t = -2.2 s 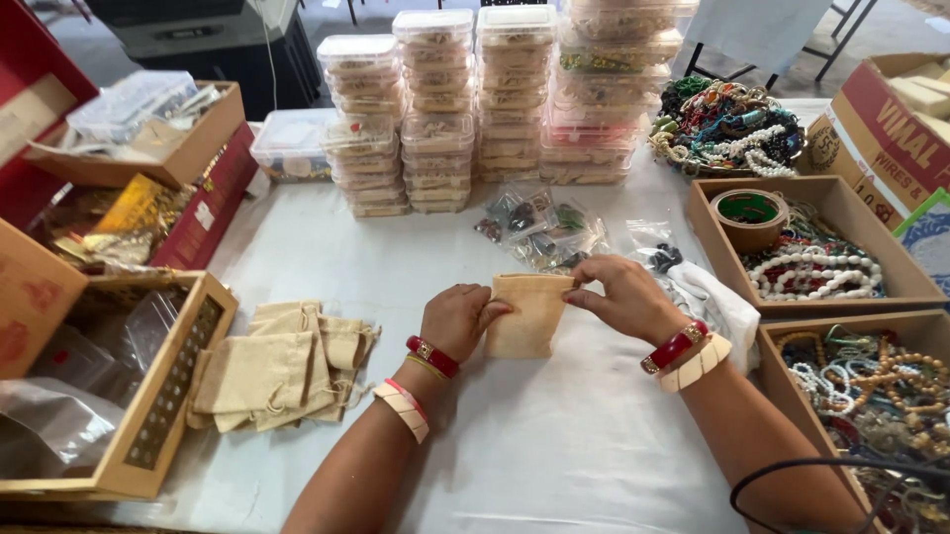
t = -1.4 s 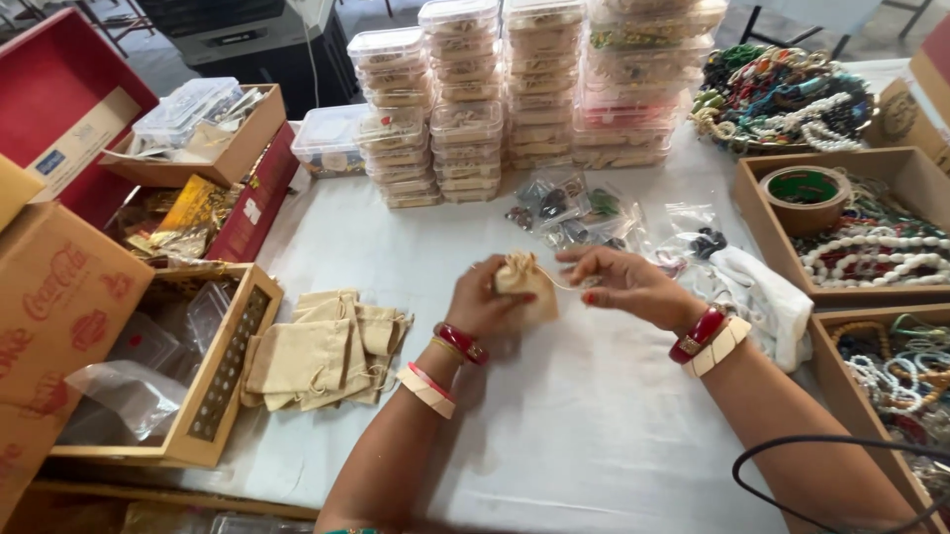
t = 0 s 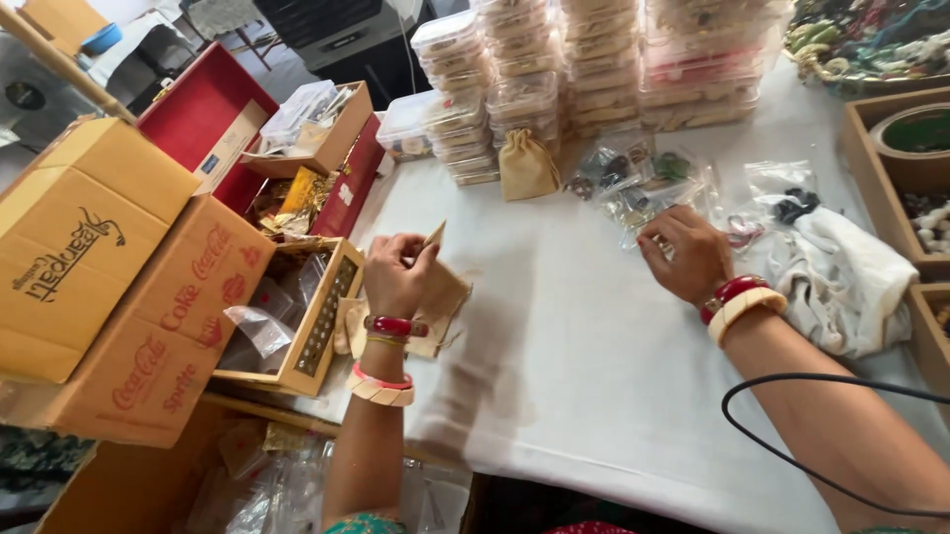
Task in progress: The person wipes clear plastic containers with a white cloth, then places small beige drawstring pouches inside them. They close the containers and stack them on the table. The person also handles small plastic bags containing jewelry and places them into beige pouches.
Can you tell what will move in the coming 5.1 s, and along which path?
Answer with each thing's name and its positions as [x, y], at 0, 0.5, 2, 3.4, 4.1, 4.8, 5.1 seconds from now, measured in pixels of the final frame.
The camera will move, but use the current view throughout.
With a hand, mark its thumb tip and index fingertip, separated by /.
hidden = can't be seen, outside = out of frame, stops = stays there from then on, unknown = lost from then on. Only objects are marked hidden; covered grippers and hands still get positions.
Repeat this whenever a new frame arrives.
beige drawstring pouch: [433, 282] [559, 300] [564, 282] [593, 299] [591, 291] [621, 276] [610, 274]
beige drawstring pouch: [445, 301] [576, 326] [566, 312] stops
small plastic bag of black jewelry: [787, 196] [787, 196] [696, 210] [567, 275] [573, 252] hidden hidden
left hand: [435, 245]/[423, 242] [575, 265]/[565, 257] [571, 293]/[573, 285] [601, 304]/[607, 277] [586, 282]/[596, 245] [566, 269]/[563, 258] [554, 255]/[557, 250]
right hand: [643, 238]/[646, 236] [615, 277]/[619, 274] [710, 222]/[712, 202] [591, 272]/[590, 257] [584, 279]/[596, 248] [650, 239]/[644, 231] [645, 246]/[638, 239]

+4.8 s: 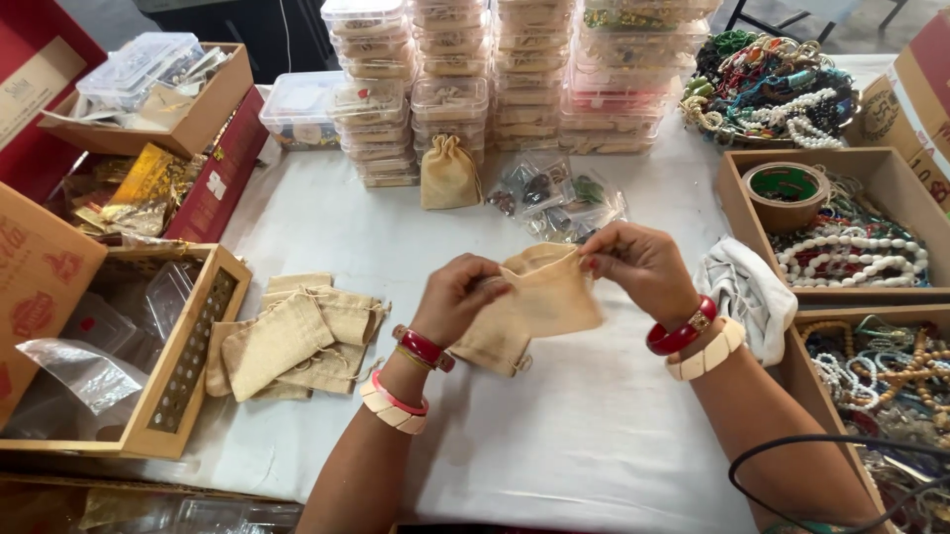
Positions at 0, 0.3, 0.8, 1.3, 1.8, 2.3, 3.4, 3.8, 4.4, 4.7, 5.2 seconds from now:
beige drawstring pouch: [551, 294] [544, 293] [529, 270] [496, 253] [386, 186] stops
beige drawstring pouch: [494, 341] [494, 341] [494, 341] [494, 341] [494, 341] [494, 341] [503, 308] [485, 298] [482, 306] stops
small plastic bag of pale jewelry: [578, 260] [578, 260] [578, 260] [578, 260] [578, 260] [578, 260] [553, 259] [507, 301] [496, 300] [492, 300] [486, 300]
left hand: [504, 288]/[500, 275] [499, 275]/[501, 270] [452, 249]/[444, 250] [478, 258]/[475, 241] [359, 194]/[356, 177] [441, 225]/[435, 212] [510, 326]/[505, 327] [507, 311]/[506, 313] [491, 294]/[489, 296] [490, 290]/[488, 291] [516, 323]/[514, 283]
right hand: [591, 261]/[586, 253] [589, 269]/[582, 262] [617, 251]/[613, 249] [589, 246]/[588, 247] [588, 254]/[589, 250] [597, 235]/[599, 233] [557, 277]/[558, 254] [517, 296]/[500, 286] [501, 296]/[510, 302] [488, 342]/[484, 330] [498, 311]/[484, 290]

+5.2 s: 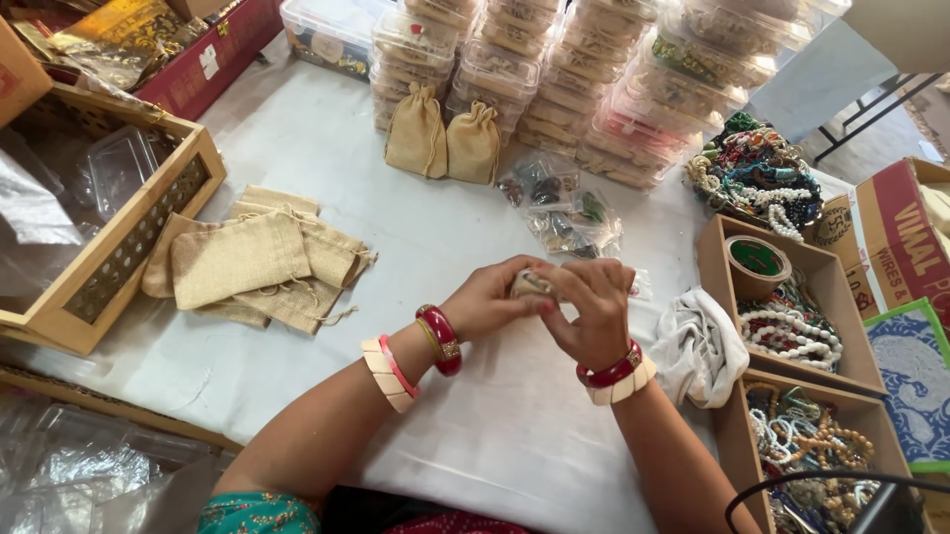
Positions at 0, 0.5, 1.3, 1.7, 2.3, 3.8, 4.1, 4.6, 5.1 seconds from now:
beige drawstring pouch: [528, 288] [516, 311] [522, 291] [544, 277] [558, 300] [483, 222] [371, 132] [360, 121] [360, 121]
left hand: [549, 313]/[551, 274] [534, 279]/[554, 256] [521, 259]/[546, 262] [529, 272]/[531, 224] [542, 287]/[543, 278] [476, 217]/[478, 198] [355, 106]/[357, 100] [358, 80]/[349, 48] [358, 289]/[337, 264]
right hand: [540, 296]/[540, 271] [526, 300]/[547, 288] [576, 300]/[576, 253] [594, 277]/[591, 256] [608, 296]/[598, 291] [592, 274]/[579, 252] [564, 281]/[555, 262] [570, 284]/[560, 271] [563, 289]/[557, 275]

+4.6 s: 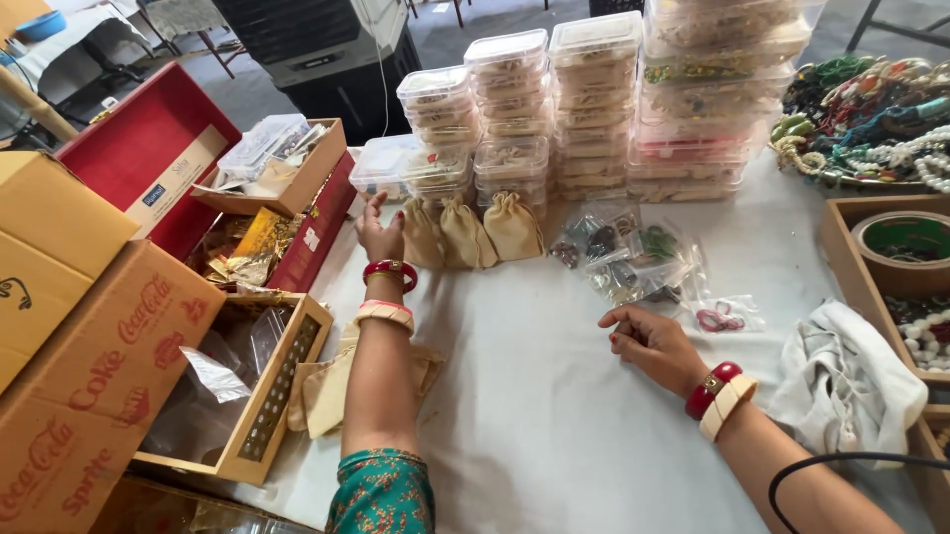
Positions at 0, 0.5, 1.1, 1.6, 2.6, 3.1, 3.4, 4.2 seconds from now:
beige drawstring pouch: [413, 367] [416, 373] [514, 331] [536, 377] [573, 387] [541, 366] [526, 375] [532, 387]
small plastic bag of green jewelry: [659, 242] [659, 242] [659, 242] [659, 242] [643, 257] [673, 330] [669, 314] [604, 362]
small plastic bag of red jewelry: [721, 316] [721, 316] [721, 316] [687, 301] hidden hidden [698, 376] hidden
left hand: [399, 213]/[386, 194] [425, 386]/[406, 369] [488, 297]/[492, 298] [513, 327]/[513, 313] [576, 386]/[582, 375] [567, 367]/[552, 370] [564, 370]/[558, 352] [592, 388]/[580, 360]
right hand: [616, 341]/[604, 328] [612, 347]/[603, 333] [613, 329]/[602, 320] [690, 291]/[689, 286] [669, 324]/[656, 269] [674, 317]/[677, 303] [665, 317]/[680, 314] [599, 358]/[605, 338]

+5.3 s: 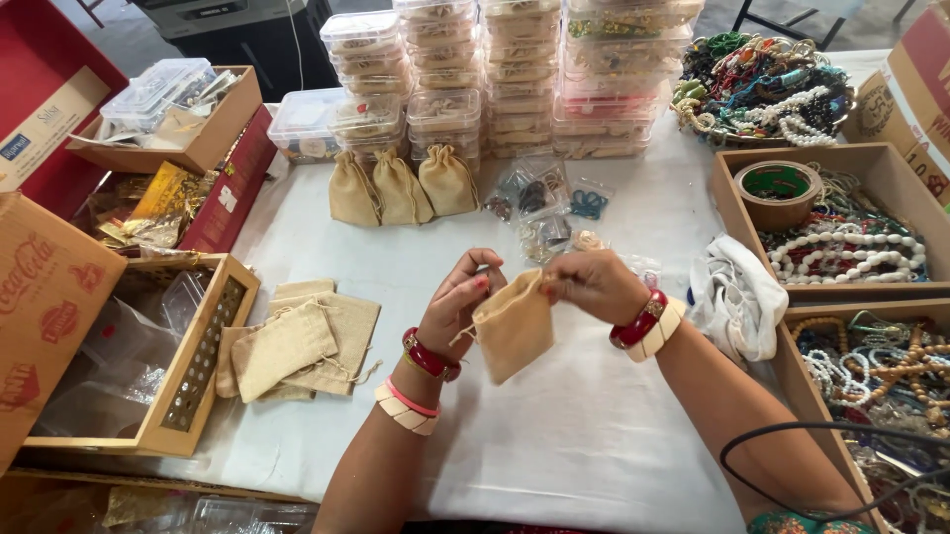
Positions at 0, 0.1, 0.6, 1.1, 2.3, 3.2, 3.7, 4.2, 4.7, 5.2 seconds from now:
beige drawstring pouch: [514, 326] [527, 298] [538, 267] [542, 274] [441, 208] stops
beige drawstring pouch: [285, 349] [285, 349] [285, 349] [285, 349] [285, 349] [313, 327] [444, 343] [478, 314] [466, 321] [474, 326]
small plastic bag of dark jewelry: [567, 275] [567, 275] [567, 275] [567, 275] [567, 275] [567, 275] [567, 275] [567, 275] [560, 260] [495, 319]
left hand: [479, 277]/[496, 262] [477, 275]/[504, 261] [446, 261]/[458, 258] [511, 280]/[501, 250] [419, 210]/[412, 192] [318, 331]/[306, 330] [483, 343]/[472, 345] [502, 313]/[497, 306] [499, 319]/[496, 321] [492, 316]/[494, 319]
right hand: [546, 291]/[544, 289] [559, 255]/[551, 263] [622, 207]/[617, 217] [588, 243]/[571, 252] [578, 245]/[571, 249] [577, 246]/[573, 248] [600, 239]/[597, 238] [594, 266]/[603, 230] [564, 277]/[564, 240] [529, 313]/[508, 318]

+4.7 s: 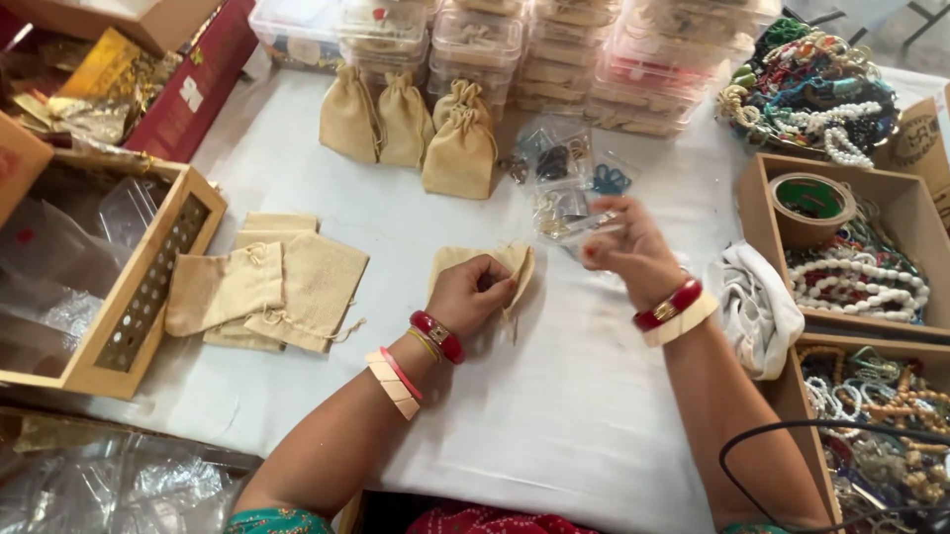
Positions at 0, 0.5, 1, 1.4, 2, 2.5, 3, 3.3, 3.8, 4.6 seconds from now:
beige drawstring pouch: [482, 277] [495, 285] [499, 291] [517, 280] [519, 290] [527, 278] [526, 260] [484, 217] [408, 150] [420, 151]
beige drawstring pouch: [316, 291] [316, 291] [316, 291] [316, 291] [316, 291] [316, 291] [316, 291] [316, 291] [316, 291] [346, 250]
small plastic bag of dark jewelry: [591, 230] [517, 281] [517, 297] hidden hidden hidden hidden hidden hidden hidden
left hand: [512, 281]/[507, 282] [504, 275]/[505, 280] [505, 272]/[509, 277] [528, 309]/[536, 274] [503, 266]/[524, 249] [489, 243]/[495, 219] [513, 282]/[512, 224] [461, 214]/[454, 197] [371, 143]/[355, 116] [362, 267]/[352, 268]
right hand: [590, 249]/[599, 209] [552, 281]/[531, 283] [535, 317]/[521, 300] [539, 294]/[536, 269] [536, 312]/[537, 268] [594, 252]/[589, 246] [603, 242]/[590, 241] [601, 224]/[590, 215] [584, 237]/[581, 229] [591, 242]/[586, 234]

